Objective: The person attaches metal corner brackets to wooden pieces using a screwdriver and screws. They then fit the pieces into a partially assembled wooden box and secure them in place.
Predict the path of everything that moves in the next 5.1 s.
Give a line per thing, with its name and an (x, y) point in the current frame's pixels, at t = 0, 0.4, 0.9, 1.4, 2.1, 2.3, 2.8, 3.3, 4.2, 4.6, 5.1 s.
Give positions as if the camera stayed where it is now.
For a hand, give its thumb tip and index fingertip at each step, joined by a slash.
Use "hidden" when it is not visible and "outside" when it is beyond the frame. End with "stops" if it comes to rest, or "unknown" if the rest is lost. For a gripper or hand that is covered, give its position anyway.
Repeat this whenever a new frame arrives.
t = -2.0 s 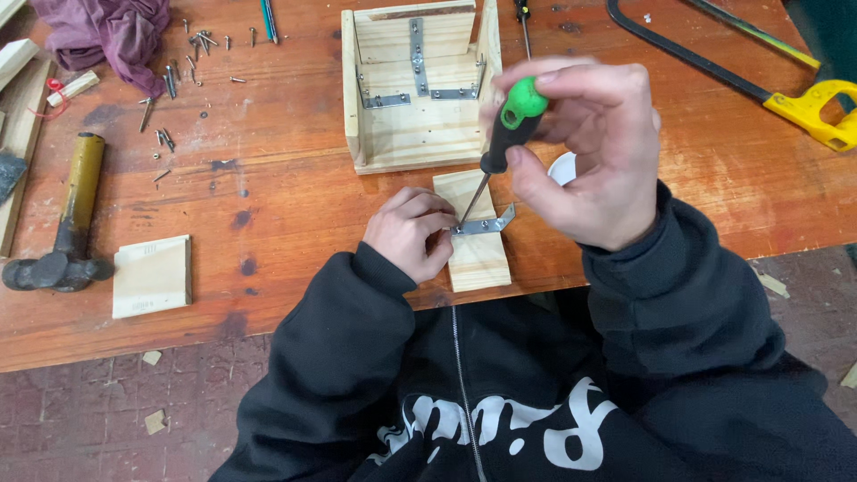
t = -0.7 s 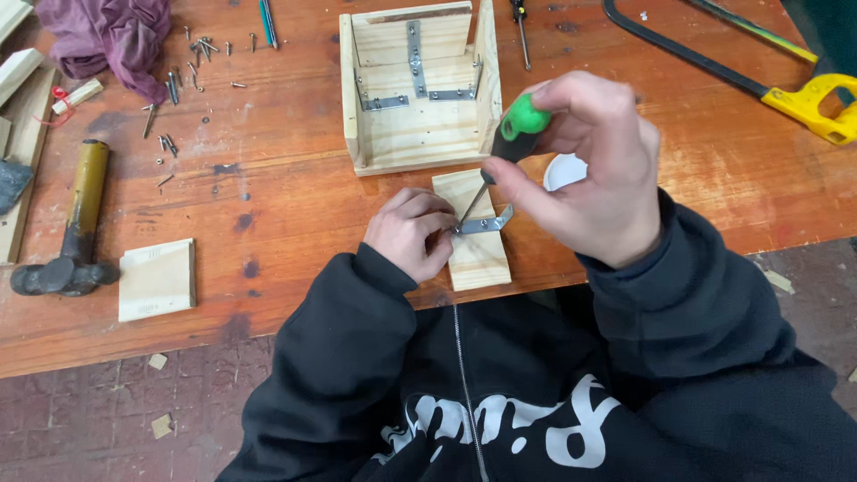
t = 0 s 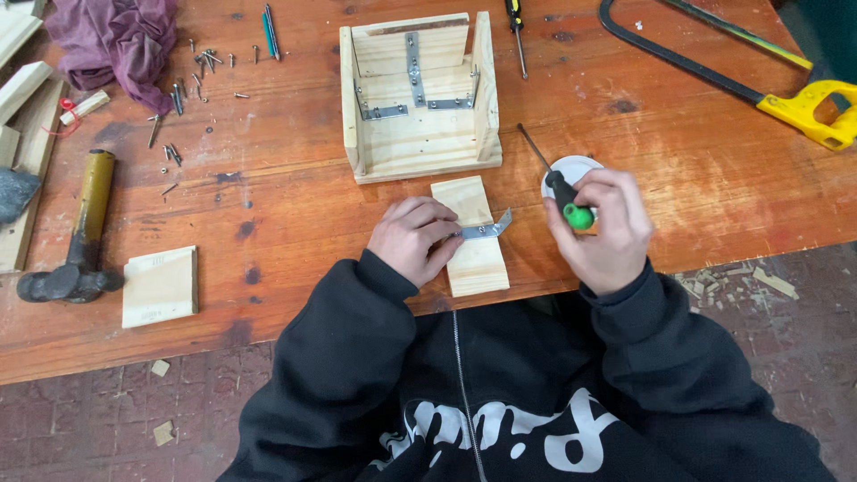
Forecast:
green and black screwdriver: (554, 181) (536, 194) (534, 196) (535, 186) stops
small wooden board with metal bracket: (471, 237) (470, 236) (469, 233) (459, 219) (458, 228) (471, 223) (483, 219) (465, 219) (477, 218) (435, 249) (450, 233)
partially assembled wooden box: (419, 99) (419, 99) (419, 99) (419, 99) (419, 99) (419, 99) (419, 99) (419, 99) (420, 104) (429, 147) (432, 178)
left hand: (457, 239)/(455, 232) (457, 233)/(455, 230) (460, 231)/(457, 229) (452, 219)/(448, 216) (442, 215)/(439, 220) (440, 215)/(431, 208) (455, 231)/(447, 214) (457, 231)/(445, 209) (446, 185)/(439, 156) (498, 278)/(447, 206) (496, 301)/(447, 243)
right hand: (549, 195)/(579, 202) (527, 224)/(537, 210) (522, 236)/(534, 211) (488, 289)/(475, 286) (470, 265)/(464, 264) (497, 250)/(485, 248) (513, 222)/(521, 208) (480, 216)/(466, 207) (506, 221)/(502, 205) (471, 249)/(470, 228) (454, 233)/(448, 215)

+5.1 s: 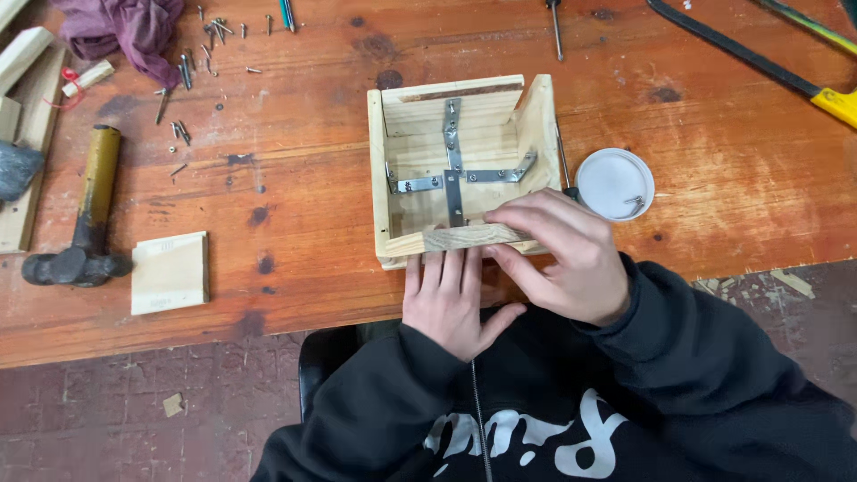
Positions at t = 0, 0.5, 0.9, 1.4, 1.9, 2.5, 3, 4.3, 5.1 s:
small wooden board with metal bracket: (485, 237) (463, 242) (463, 242) (472, 244) (472, 244) (504, 234) (537, 203) (566, 215) (566, 215)
partially assembled wooden box: (462, 171) (466, 168) (466, 168) (466, 168) (466, 168) (457, 176) (456, 193) (505, 204) (472, 219)
left hand: (524, 306)/(474, 241) (483, 285)/(475, 271) (484, 287)/(476, 281) (472, 311)/(469, 298) (278, 50)/(358, 68) (307, 92)/(375, 117) (310, 181)/(373, 179) (498, 255)/(480, 231) (456, 232)/(467, 217)
right hand: (492, 239)/(486, 220) (476, 238)/(471, 227) (477, 237)/(470, 225) (500, 252)/(500, 236) (477, 307)/(482, 284) (503, 283)/(506, 257) (589, 261)/(554, 218) (629, 197)/(633, 203) (543, 182)/(547, 174)

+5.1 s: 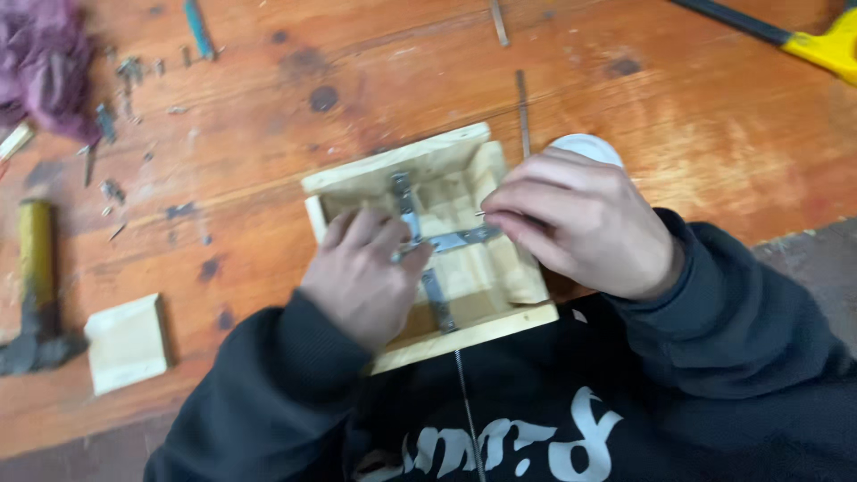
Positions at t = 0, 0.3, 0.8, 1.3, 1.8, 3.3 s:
green and black screwdriver: (526, 145) (526, 145) (526, 145) (526, 145) (526, 145) (657, 166)
left hand: (412, 267)/(421, 248) (404, 265)/(414, 252) (405, 280)/(414, 270) (403, 282)/(414, 271) (403, 283)/(419, 268) (425, 272)/(424, 263)
right hand: (486, 213)/(489, 204) (450, 236)/(456, 231) (437, 236)/(456, 237) (445, 242)/(455, 245) (444, 247)/(458, 242) (678, 192)/(737, 155)

